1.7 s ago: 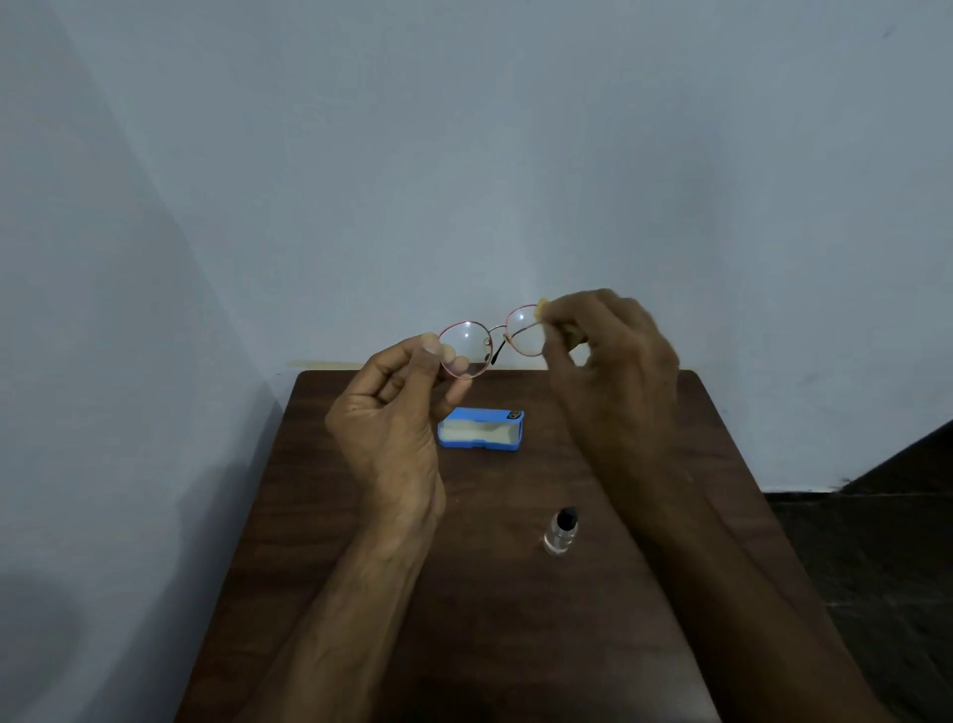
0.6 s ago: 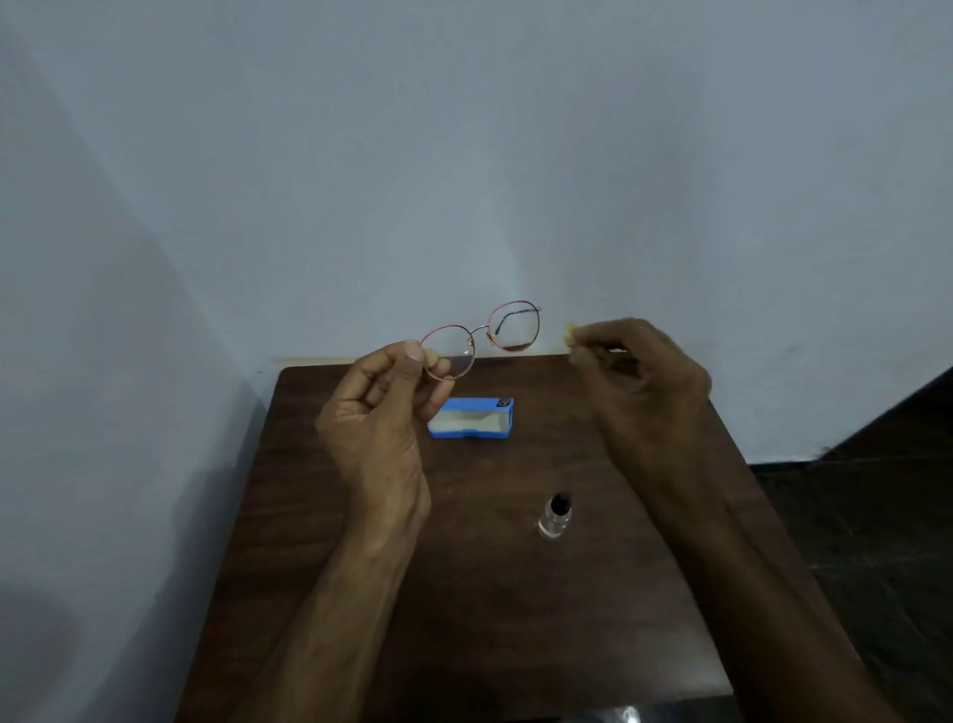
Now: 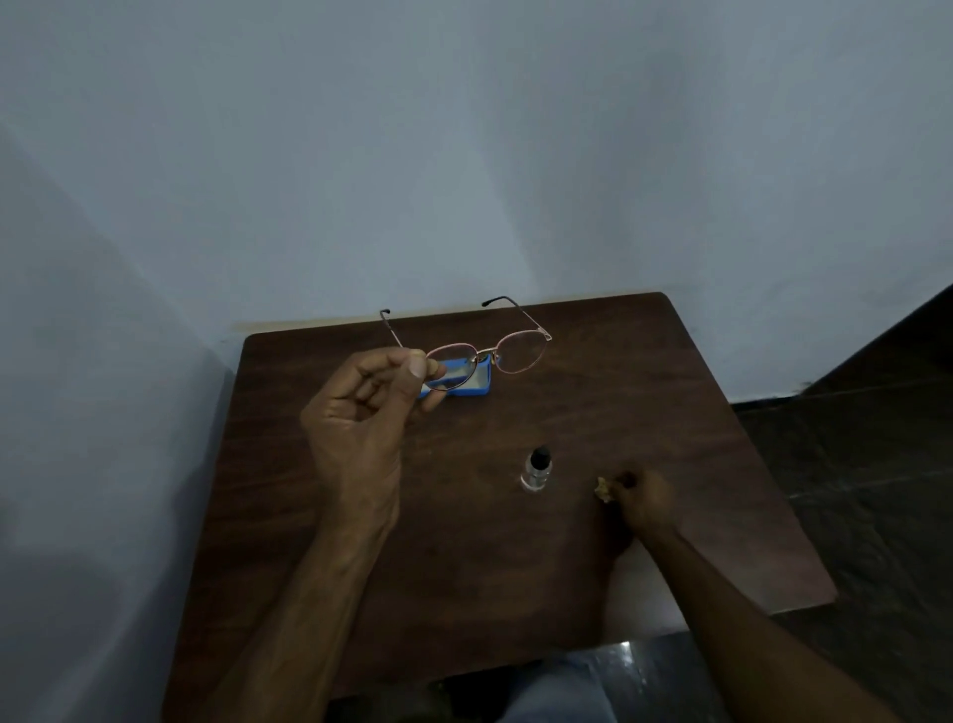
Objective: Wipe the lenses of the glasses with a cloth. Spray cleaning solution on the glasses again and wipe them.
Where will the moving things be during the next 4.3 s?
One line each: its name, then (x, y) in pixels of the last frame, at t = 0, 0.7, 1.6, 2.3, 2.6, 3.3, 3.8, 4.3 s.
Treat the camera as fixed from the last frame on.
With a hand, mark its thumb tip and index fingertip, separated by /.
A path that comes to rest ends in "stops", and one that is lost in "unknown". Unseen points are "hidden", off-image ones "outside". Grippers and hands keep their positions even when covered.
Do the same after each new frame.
round wire-frame glasses: (485, 353) (489, 360) (452, 369) (447, 381) (440, 372) (443, 381) (440, 386) (434, 384)
clear spray bottle with black nozzle: (538, 470) (538, 470) (538, 470) (530, 465) (519, 458) (456, 418) (452, 426) (484, 416)
left hand: (417, 364)/(415, 354) (418, 377)/(392, 334) (393, 384)/(385, 373) (383, 389)/(378, 380) (379, 383)/(374, 372) (389, 396)/(375, 382) (384, 403)/(366, 389) (379, 401)/(363, 384)
right hand: (610, 489)/(616, 493) (545, 303)/(532, 328) (501, 343)/(500, 332) (520, 472)/(525, 455) (516, 455)/(523, 411) (460, 452)/(425, 355) (456, 453)/(422, 366) (481, 443)/(471, 344)

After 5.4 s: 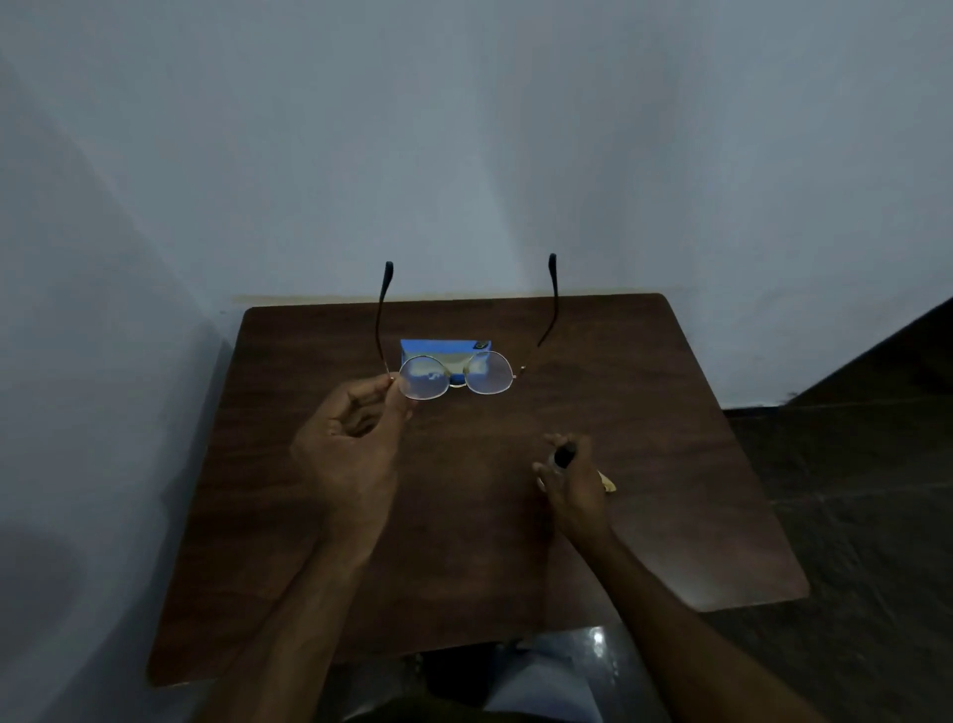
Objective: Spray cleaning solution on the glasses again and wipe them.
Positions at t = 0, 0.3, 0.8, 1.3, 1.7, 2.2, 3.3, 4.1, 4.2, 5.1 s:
round wire-frame glasses: (457, 377) (470, 382) (481, 385) (470, 376) (492, 361) (476, 352) (492, 380) (493, 352) (484, 335) (509, 340)
small yellow cleaning cloth: (608, 483) (608, 483) (596, 484) (602, 436) (455, 375) (443, 361) (437, 361) (462, 363) (470, 356) (451, 343)
clear spray bottle with black nozzle: (560, 461) (558, 473) (543, 480) stops
left hand: (405, 385)/(390, 372) (419, 388)/(405, 376) (427, 389)/(418, 378) (414, 383)/(404, 375) (436, 395)/(422, 373) (427, 393)/(416, 379) (432, 402)/(422, 387) (441, 375)/(429, 365) (446, 378)/(432, 363) (454, 385)/(442, 373)
right hand: (536, 465)/(556, 442) (535, 492)/(556, 450) (591, 499)/(592, 485) (601, 454)/(606, 444) (447, 384)/(448, 377) (458, 370)/(457, 373) (442, 362)/(436, 358) (464, 384)/(468, 373) (474, 386)/(478, 363) (472, 360)/(466, 356)

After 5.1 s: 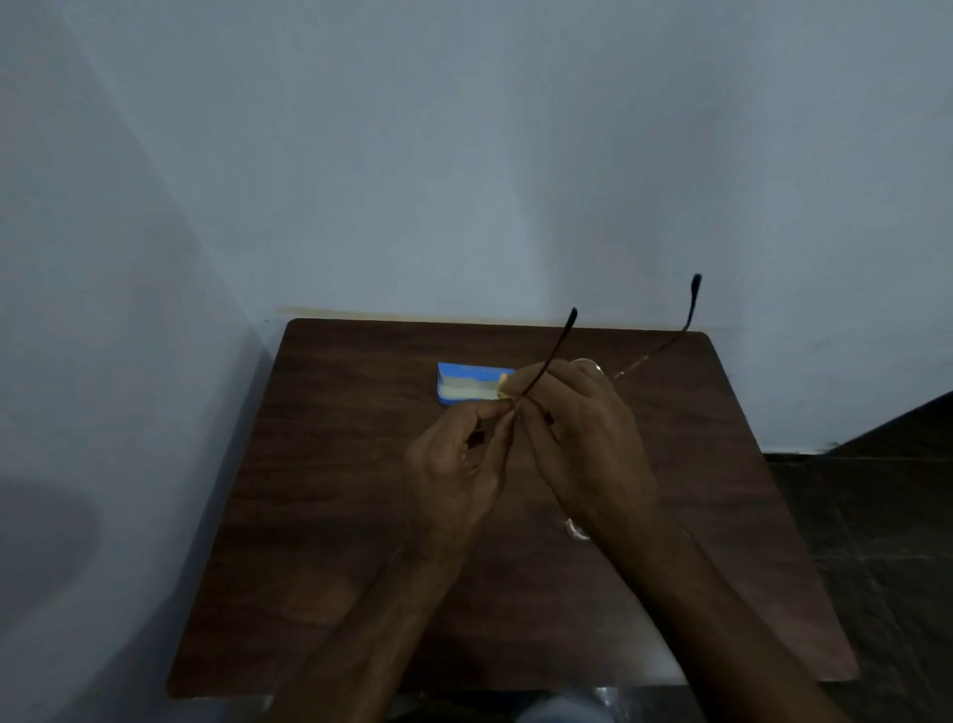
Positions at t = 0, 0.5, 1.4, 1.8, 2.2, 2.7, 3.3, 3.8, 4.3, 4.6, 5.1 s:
round wire-frame glasses: (563, 385) (540, 374) (543, 383) (537, 378) (518, 377) (512, 382) (515, 373) (501, 376) (508, 371) (512, 378) (496, 381)
small yellow cleaning cloth: (506, 386) (519, 395) (494, 391) (506, 392) (557, 363) (532, 377) (527, 348) (526, 358) (504, 339) (522, 340) (539, 365)
left hand: (502, 425)/(491, 412) (494, 408)/(482, 392) (485, 421)/(475, 407) (482, 407)/(473, 393) (459, 386)/(451, 384) (465, 392)/(455, 385) (472, 394)/(458, 384) (455, 390)/(442, 380) (454, 393)/(446, 383) (455, 402)/(454, 400) (444, 396)/(432, 394)
right hand: (526, 405)/(519, 399) (515, 403)/(511, 379) (512, 410)/(511, 406) (522, 410)/(525, 407) (565, 378)/(569, 367) (542, 401)/(544, 391) (542, 384)/(535, 366) (539, 374)/(537, 370) (529, 371)/(517, 339) (550, 359)/(531, 338) (548, 396)/(542, 376)

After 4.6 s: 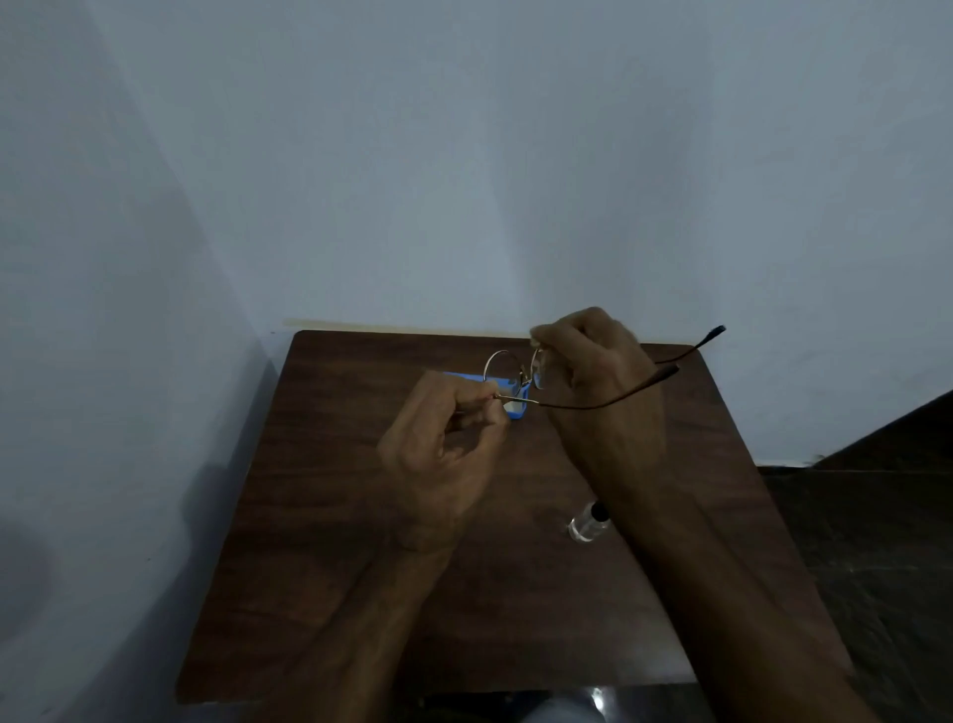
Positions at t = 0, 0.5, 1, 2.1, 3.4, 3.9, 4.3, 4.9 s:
round wire-frame glasses: (530, 374) (513, 379) (513, 377) (548, 390) (552, 375) (560, 375) (562, 362) (550, 371)
small yellow cleaning cloth: (536, 341) (552, 365) (534, 377) (563, 354) (571, 372) (558, 386) (571, 386) (556, 385)
left hand: (478, 397)/(477, 394) (465, 392)/(454, 390) (473, 400)/(460, 394) (506, 411)/(503, 407) (504, 393)/(500, 390) (519, 395)/(511, 388) (524, 391)/(518, 389) (515, 399)/(507, 398)
right hand: (562, 359)/(545, 340) (560, 393)/(555, 375) (541, 403)/(540, 387) (586, 369)/(573, 360) (581, 396)/(580, 385) (565, 395)/(563, 376) (579, 383)/(587, 367) (573, 387)/(555, 372)

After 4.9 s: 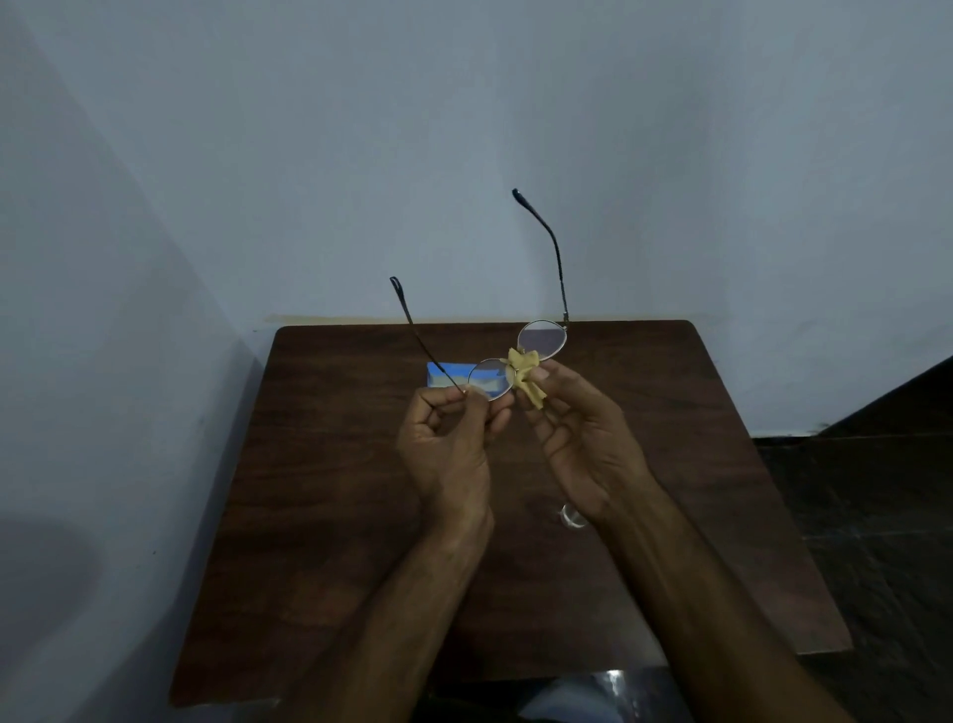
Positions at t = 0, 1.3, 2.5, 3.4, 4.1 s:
round wire-frame glasses: (518, 361) (524, 370) (527, 366) (522, 371) (518, 386)
small yellow cleaning cloth: (526, 376) (569, 366) (526, 400) (562, 399) (499, 371)
left hand: (483, 393)/(475, 392) (486, 402)/(472, 398) (486, 397)/(480, 400) (481, 394)/(475, 394) (474, 411)/(473, 403)
right hand: (540, 377)/(526, 361) (568, 365)/(583, 349) (518, 388)/(539, 370) (552, 384)/(592, 369) (523, 380)/(514, 362)

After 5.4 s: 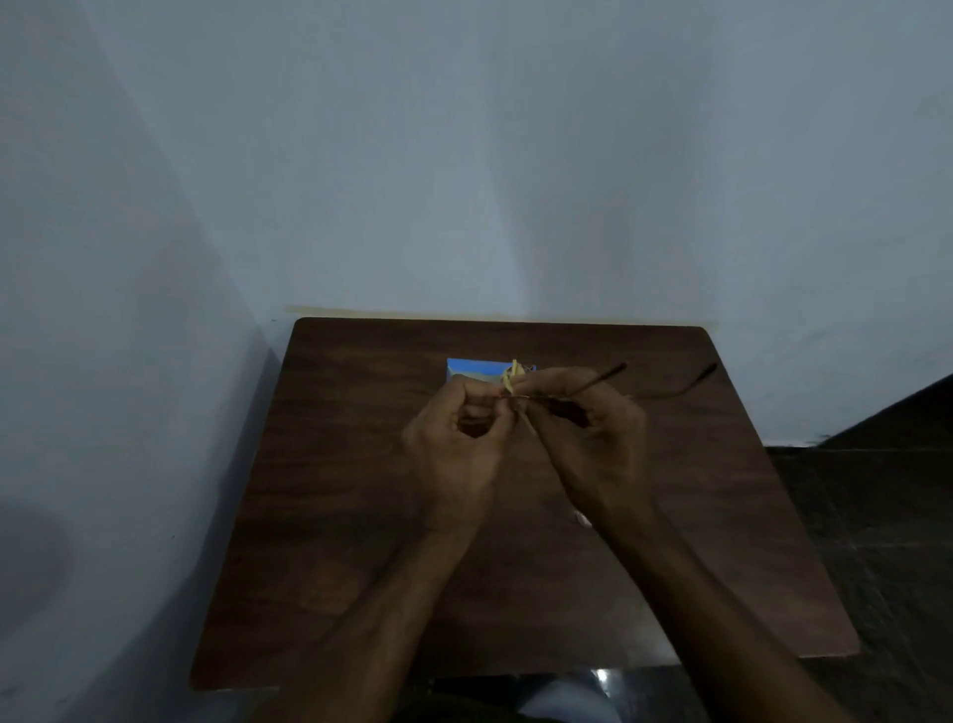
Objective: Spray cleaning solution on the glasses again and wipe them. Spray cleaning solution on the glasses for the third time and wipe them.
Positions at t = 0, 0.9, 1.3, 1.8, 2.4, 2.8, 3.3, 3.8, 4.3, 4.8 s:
round wire-frame glasses: (539, 385) (501, 410) (514, 425) (520, 409) (436, 341) (422, 328) (432, 322) (441, 320) (468, 331) (482, 333)
small yellow cleaning cloth: (514, 377) (523, 514) (529, 524) (538, 532) stops
clear spray bottle with black nozzle: (582, 517) (582, 517) (582, 517) (614, 504) (600, 399) (583, 380) (591, 373) (622, 265) (643, 180) (664, 340)
left hand: (502, 402)/(496, 393) (459, 426)/(451, 424) (469, 437)/(464, 434) (472, 415)/(470, 412) (374, 341)/(371, 337) (345, 330)/(351, 331) (355, 325)/(359, 325) (366, 321)/(369, 322) (397, 330)/(395, 331) (414, 335)/(412, 335)
right hand: (524, 404)/(525, 389) (526, 510)/(525, 503) (529, 519)/(528, 523) (583, 513)/(612, 494) (569, 388)/(584, 307) (554, 375)/(564, 273) (555, 371)/(560, 282) (569, 290)/(586, 190) (601, 201)/(608, 92) (591, 345)/(589, 269)

